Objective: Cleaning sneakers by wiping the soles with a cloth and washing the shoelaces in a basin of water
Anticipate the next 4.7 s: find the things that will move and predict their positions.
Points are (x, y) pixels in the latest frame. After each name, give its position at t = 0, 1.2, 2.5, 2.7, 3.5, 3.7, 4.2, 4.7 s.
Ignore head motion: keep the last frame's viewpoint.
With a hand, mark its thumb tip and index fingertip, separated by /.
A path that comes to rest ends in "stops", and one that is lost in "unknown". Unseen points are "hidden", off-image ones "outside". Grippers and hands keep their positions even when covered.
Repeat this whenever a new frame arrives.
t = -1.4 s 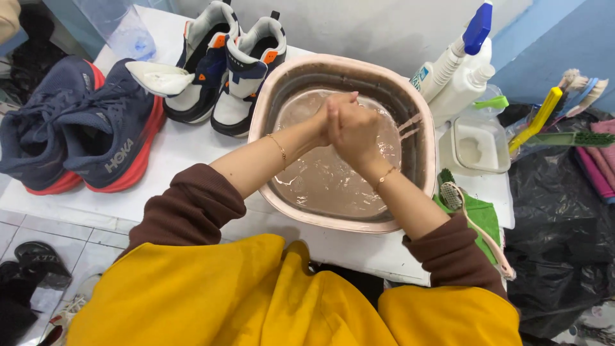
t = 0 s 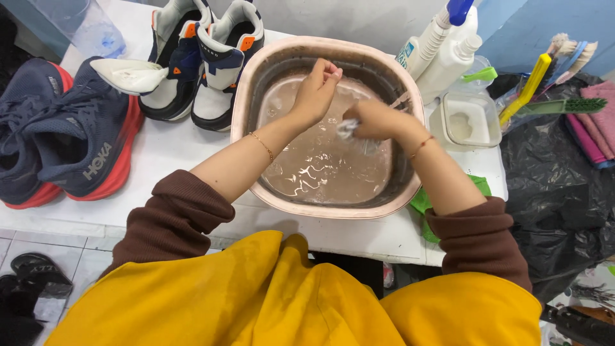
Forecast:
bunch of white shoelaces: (350, 130) (353, 99) (350, 128) (360, 77) (327, 77) (345, 69) (374, 92) (353, 58)
left hand: (339, 70)/(337, 77) (354, 85)/(356, 85) (354, 90)/(353, 93) (348, 81)/(367, 101) (328, 52)/(315, 75) (344, 34)/(329, 69) (374, 71)/(377, 84) (353, 56)/(346, 10)
right hand: (359, 131)/(355, 136) (369, 53)/(338, 77) (362, 135)/(348, 123) (376, 84)/(364, 76) (334, 98)/(333, 81) (369, 80)/(352, 71) (393, 71)/(360, 62) (345, 34)/(338, 43)

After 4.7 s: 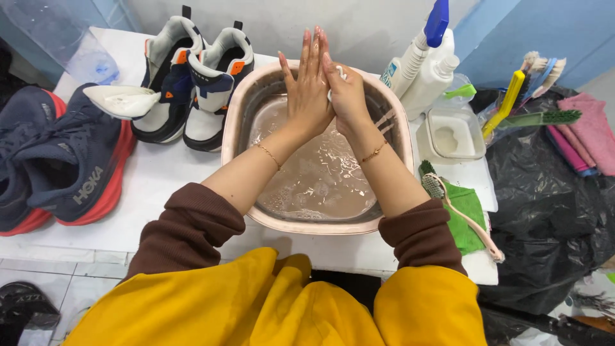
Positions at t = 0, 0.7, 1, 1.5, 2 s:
bunch of white shoelaces: (336, 83) (329, 104) (330, 105) hidden hidden
left hand: (336, 81)/(328, 40) (333, 67)/(359, 101) (333, 70)/(357, 105) (311, 60)/(330, 65) (312, 45)/(312, 80)
right hand: (328, 61)/(321, 70) (338, 62)/(349, 93) (340, 63)/(350, 93) (320, 90)/(323, 70) (333, 80)/(326, 71)

